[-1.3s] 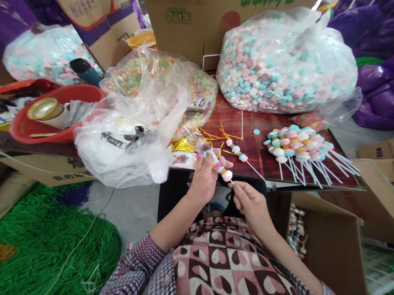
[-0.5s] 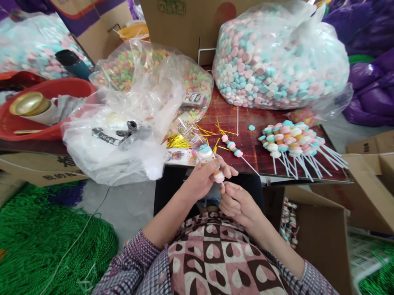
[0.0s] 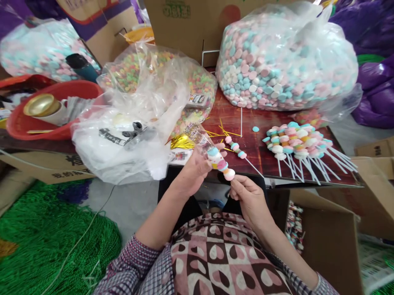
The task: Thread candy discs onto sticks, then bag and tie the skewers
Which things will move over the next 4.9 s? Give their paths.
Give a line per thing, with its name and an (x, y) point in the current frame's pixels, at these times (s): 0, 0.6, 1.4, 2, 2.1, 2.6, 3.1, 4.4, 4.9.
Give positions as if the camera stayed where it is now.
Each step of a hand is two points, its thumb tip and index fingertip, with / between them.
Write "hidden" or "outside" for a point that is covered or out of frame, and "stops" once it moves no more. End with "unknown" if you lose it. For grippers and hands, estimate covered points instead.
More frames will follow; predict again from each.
pastel candy skewer: (221, 164) (217, 174) (215, 164) (210, 171) (211, 171) (215, 158) (217, 162) (225, 163) (223, 163)
clear printed candy wrapper: (204, 143) (200, 159) (200, 144) (196, 156) (195, 155) (207, 140) (217, 146) (232, 146) (228, 149)
left hand: (214, 160)/(217, 140) (209, 150)/(211, 154) (216, 168)/(219, 158) (204, 152)/(207, 156) (205, 152)/(208, 157) (222, 168)/(223, 165) (221, 168)/(224, 174) (224, 168)/(225, 169) (223, 166)/(226, 162)
right hand: (231, 179)/(228, 179) (230, 182)/(227, 190) (225, 181)/(222, 188) (224, 184)/(222, 191) (223, 183)/(221, 191) (223, 180)/(218, 187) (223, 166)/(223, 168) (225, 176)/(224, 178) (226, 170)/(222, 170)

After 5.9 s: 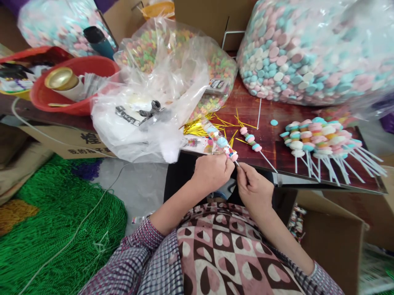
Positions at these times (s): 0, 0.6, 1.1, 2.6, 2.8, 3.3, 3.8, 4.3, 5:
pastel candy skewer: (226, 147) (232, 145) (220, 166) (226, 160) (227, 161) (228, 158) (235, 158) (235, 150) (233, 156)
clear printed candy wrapper: (215, 135) (223, 130) (214, 151) (220, 141) (224, 142) (228, 147) (243, 147) (239, 142) (236, 150)
left hand: (228, 158)/(224, 167) (233, 148)/(233, 143) (218, 134)/(220, 138) (232, 146)/(235, 147) (234, 149)/(237, 150) (236, 171)/(237, 155) (238, 166)/(237, 154) (235, 156)/(232, 160) (231, 158)/(231, 168)
right hand: (239, 168)/(234, 165) (242, 171)/(236, 159) (223, 181)/(225, 187) (239, 166)/(233, 164) (236, 167)/(229, 167) (237, 165)/(231, 166) (238, 169)/(235, 172) (239, 164)/(236, 163) (235, 167)/(230, 167)

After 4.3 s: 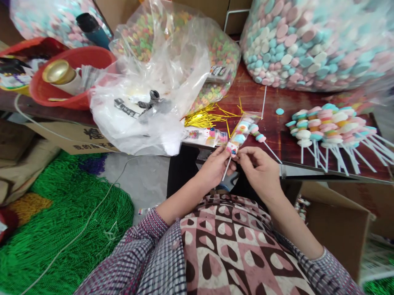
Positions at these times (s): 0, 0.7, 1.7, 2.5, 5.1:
clear printed candy wrapper: (242, 132) (239, 141) (238, 140) (237, 142) (243, 143)
left hand: (237, 146)/(234, 151) (233, 149)/(233, 159) (237, 160)/(236, 164) (238, 157)/(237, 163) (235, 159)/(238, 163)
right hand: (241, 155)/(239, 154) (237, 158)/(232, 158) (237, 157)/(235, 157) (238, 166)/(238, 168) (251, 150)/(250, 143)

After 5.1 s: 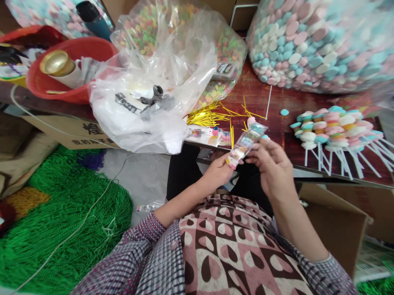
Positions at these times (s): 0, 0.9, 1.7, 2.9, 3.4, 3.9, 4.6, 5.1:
pastel candy skewer: (244, 147) (247, 151) (238, 138) (223, 148) (225, 153) (223, 157) (222, 156) (221, 151)
clear printed candy wrapper: (246, 143) (251, 149) (238, 137) (223, 148) (225, 153) (223, 157) (222, 156) (221, 151)
left hand: (238, 160)/(240, 164) (233, 160)/(237, 158) (237, 153)/(236, 164) (227, 138)/(222, 141) (231, 142)/(226, 143) (223, 132)/(223, 135) (226, 135)/(223, 142) (228, 127)/(224, 134)
right hand: (255, 151)/(254, 144) (255, 141)/(255, 139) (243, 146)/(237, 139) (240, 162)/(236, 156) (233, 166)/(232, 150) (232, 173)/(226, 162) (228, 171)/(225, 156) (234, 163)/(231, 154)

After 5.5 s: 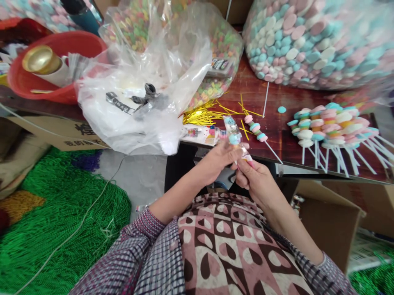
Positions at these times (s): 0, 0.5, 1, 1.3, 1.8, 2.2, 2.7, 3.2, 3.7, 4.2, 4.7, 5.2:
pastel candy skewer: (235, 142) (235, 141) (252, 148) (255, 147) (255, 145) (207, 122) (205, 121) (204, 121) (202, 122) (204, 122) stops
clear printed candy wrapper: (235, 139) (235, 138) (253, 145) (259, 143) (258, 143) (208, 119) (206, 119) (204, 119) (202, 119) (204, 119) stops
left hand: (246, 146)/(247, 144) (244, 150)/(246, 163) (254, 166)/(251, 179) (251, 165)/(242, 166) (240, 157)/(235, 163) (210, 131)/(210, 142) unknown
right hand: (236, 159)/(234, 172) (231, 163)/(230, 175) (254, 151)/(241, 146) (246, 149)/(247, 147) (242, 147)/(244, 144) (232, 137)/(233, 134) (239, 130)/(237, 133) (228, 122)/(228, 123) (236, 128)/(235, 128) (241, 129)/(239, 130) (243, 125)/(245, 124) (238, 126)/(237, 125)

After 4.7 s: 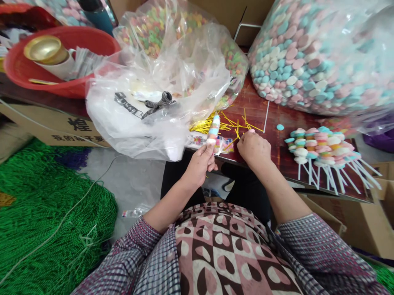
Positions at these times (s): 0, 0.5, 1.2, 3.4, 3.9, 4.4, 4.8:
pastel candy skewer: (214, 133) (214, 133) (212, 134) hidden (232, 138) (236, 142) (254, 146)
clear printed candy wrapper: (214, 130) (214, 130) (212, 132) hidden (233, 136) (238, 140) (257, 143)
gold twist tie: (231, 143) (231, 143) (236, 134) (224, 155) (225, 157) (230, 159) (240, 163)
right hand: (246, 138)/(247, 137) (241, 138)/(239, 137) (238, 133)/(239, 135) (227, 163)/(226, 157) (229, 162)/(228, 162) (233, 160)/(231, 163) (241, 163)/(240, 162)

